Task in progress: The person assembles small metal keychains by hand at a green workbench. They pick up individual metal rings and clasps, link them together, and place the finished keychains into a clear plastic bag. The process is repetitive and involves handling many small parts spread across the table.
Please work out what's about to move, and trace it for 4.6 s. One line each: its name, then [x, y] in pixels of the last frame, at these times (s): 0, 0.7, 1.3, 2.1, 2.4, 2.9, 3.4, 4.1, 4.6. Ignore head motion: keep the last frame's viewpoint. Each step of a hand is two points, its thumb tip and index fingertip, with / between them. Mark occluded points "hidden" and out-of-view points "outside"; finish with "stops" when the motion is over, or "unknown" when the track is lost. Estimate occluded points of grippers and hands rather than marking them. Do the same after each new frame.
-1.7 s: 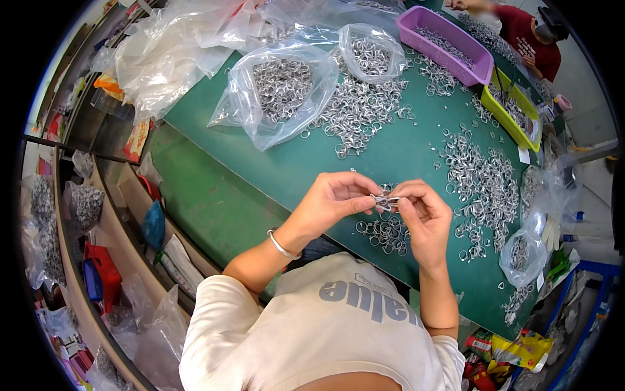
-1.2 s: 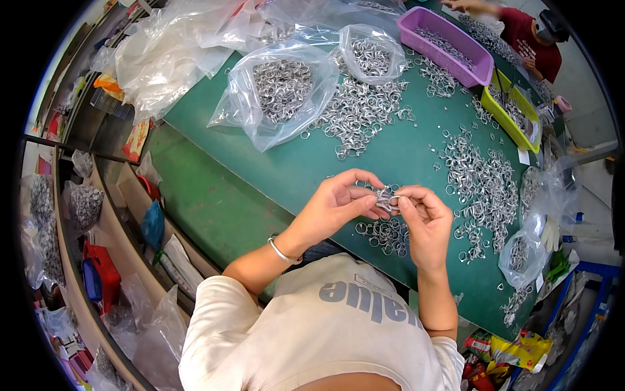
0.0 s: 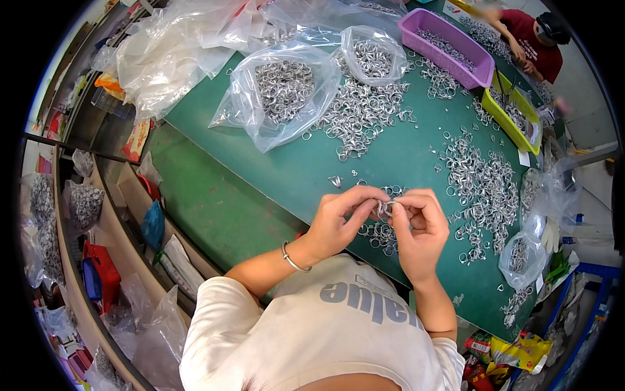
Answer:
small cluster of linked metal rings: [384, 208] [380, 208] [334, 200] [344, 182] [365, 94] hidden hidden hidden hidden
small pile of silver rings: [381, 236] [381, 236] [381, 236] [381, 236] [381, 236] [381, 236] [381, 236] [408, 238] [407, 236]
left hand: [370, 202]/[383, 197] [370, 199]/[378, 190] [344, 212]/[346, 190] [344, 181]/[352, 164] [365, 87]/[366, 76] [382, 155]/[395, 148] [359, 190]/[373, 179] [377, 253]/[403, 220] [383, 235]/[403, 221]
right hand: [394, 207]/[396, 202] [395, 212]/[393, 208] [395, 196]/[390, 189] [403, 212]/[399, 205] [408, 213]/[403, 208] [427, 221]/[431, 195] [408, 205]/[407, 186] [391, 262]/[410, 218] [405, 245]/[415, 233]

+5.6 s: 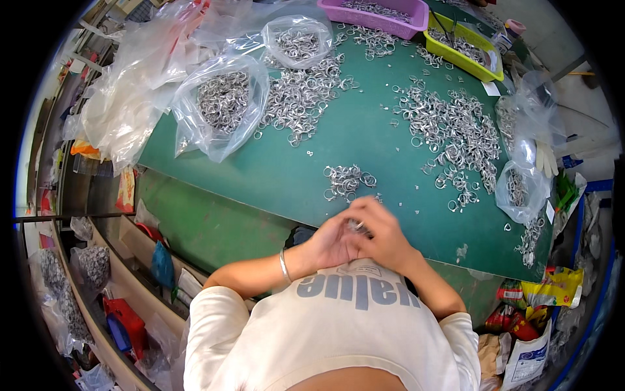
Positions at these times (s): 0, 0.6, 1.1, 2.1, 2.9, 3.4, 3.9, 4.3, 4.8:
small pile of silver rings: [348, 182] [348, 182] [337, 180] [336, 252] [339, 255] [333, 249] [320, 213] [212, 94] hidden
left hand: [356, 211]/[375, 219] [344, 236]/[359, 241] [341, 230]/[356, 237] [340, 223]/[355, 227] [344, 230]/[359, 241] [333, 226]/[353, 233] [315, 190]/[325, 184] [189, 92]/[199, 79] [280, 97]/[273, 77]
right hand: [350, 232]/[351, 219] [353, 248]/[350, 235] [323, 205]/[326, 176] [342, 253]/[336, 236] [335, 209]/[332, 195] [341, 245]/[336, 238] [358, 207]/[356, 204] [352, 206]/[348, 204] [436, 186]/[444, 176]

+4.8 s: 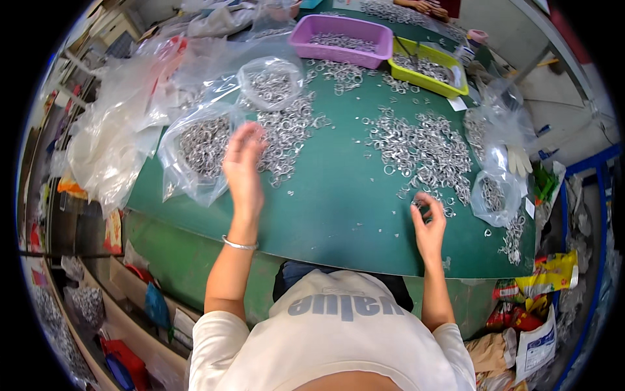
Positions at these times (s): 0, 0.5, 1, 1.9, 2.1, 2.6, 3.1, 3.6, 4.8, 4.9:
large pile of silver rings: [423, 153] [427, 149] [410, 163] [394, 158] [403, 158] [399, 151] [399, 177] [422, 174] [427, 168] [427, 168]
clump of silver rings: hidden hidden hidden [359, 151] [336, 147] [333, 157] stops
left hand: [259, 142]/[251, 122] [399, 164]/[404, 129] [356, 175]/[366, 149] [358, 158]/[366, 142] [326, 128]/[327, 117] [249, 269]/[252, 270] [281, 310]/[282, 311] [277, 269]/[279, 270] [348, 179]/[350, 170] [351, 193]/[354, 179]
right hand: [413, 208]/[419, 197] [408, 156]/[435, 143] [371, 197]/[385, 162] [386, 171]/[394, 165] [425, 146]/[415, 145] [404, 182]/[414, 153] [391, 204]/[389, 183] [442, 150]/[436, 153] [416, 171]/[408, 166] [397, 176]/[389, 178]

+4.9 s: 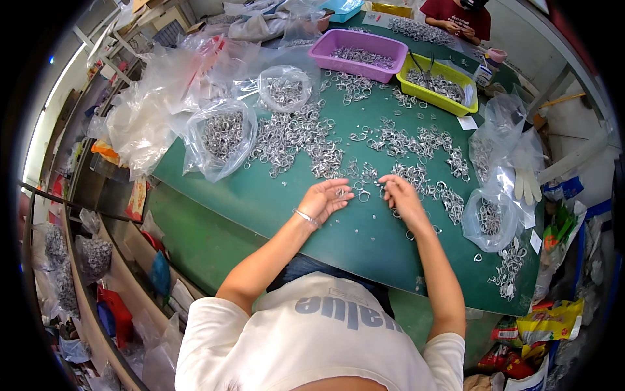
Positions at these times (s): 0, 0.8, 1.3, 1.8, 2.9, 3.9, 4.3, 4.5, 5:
handful of silver rings: [341, 193] [341, 231] [337, 213] [342, 208] [336, 204] [328, 194] [326, 200] stops
tangled ring and clasp pieces: hidden hidden [378, 195] [368, 198] [363, 194] [354, 197] stops
left hand: [339, 194]/[346, 181] [354, 217]/[361, 226] [351, 200]/[360, 198] [360, 207]/[362, 190] [352, 198]/[351, 191] [349, 201]/[352, 185] stops
right hand: [387, 183]/[378, 185] [379, 180]/[380, 171] [384, 190]/[382, 189] [373, 196]/[371, 198] [372, 197]/[368, 202] [364, 205]/[366, 193] [361, 203]/[362, 196] stops

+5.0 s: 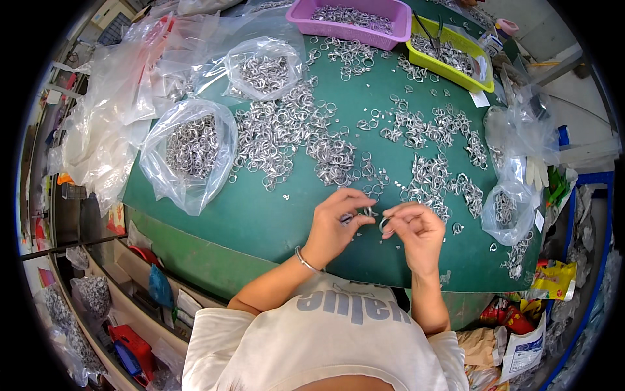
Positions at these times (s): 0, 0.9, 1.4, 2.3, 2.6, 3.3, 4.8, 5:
handful of silver rings: [347, 218] [318, 230] [314, 194] [320, 210] [317, 198] [318, 218] [329, 228] [323, 225]
left hand: [368, 217]/[372, 200] [328, 205]/[333, 204] [323, 188]/[321, 185] [338, 208]/[337, 204] [329, 193]/[326, 187] [327, 196]/[336, 194] [340, 204]/[349, 205] [332, 202]/[342, 201]
right hand: [391, 221]/[394, 215] [384, 178]/[388, 169] [343, 190]/[343, 177] [367, 208]/[366, 205] [390, 197]/[390, 190] [349, 186]/[350, 162] [354, 157]/[356, 143] [370, 167]/[370, 163]

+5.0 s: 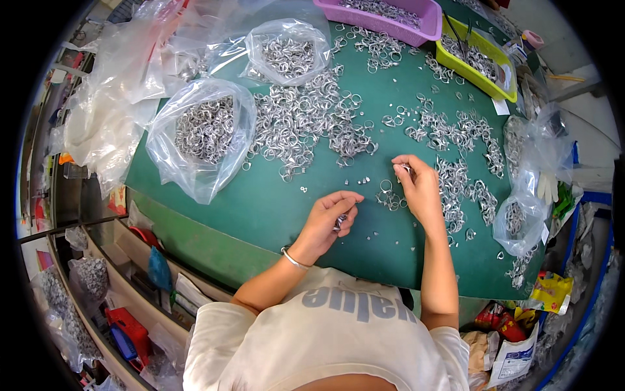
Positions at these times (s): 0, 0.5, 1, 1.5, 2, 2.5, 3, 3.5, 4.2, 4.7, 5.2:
clump of silver rings: [351, 141] [351, 141] [344, 142] [392, 161] hidden hidden hidden hidden hidden hidden hidden
handful of silver rings: [340, 221] [350, 222] [341, 226] [343, 230] [345, 233] [346, 220] [346, 231] [345, 228] [348, 230] [345, 237] [345, 239]
left hand: [352, 198]/[361, 198] [359, 195]/[372, 190] [352, 200]/[364, 203] [350, 203]/[365, 216] [358, 210]/[371, 211] [354, 192]/[369, 193] [355, 212]/[367, 215] [344, 206]/[361, 203] [353, 203]/[369, 194] [346, 212]/[361, 217] [349, 216]/[363, 216]
right hand: [393, 165]/[392, 161] [376, 149]/[380, 144] [344, 157]/[348, 132] [400, 146]/[397, 139] [415, 149]/[419, 135] [370, 196]/[369, 181] [392, 161]/[394, 155] [377, 185]/[376, 175] [371, 216]/[368, 210] [372, 200]/[370, 186] [361, 154]/[366, 148]

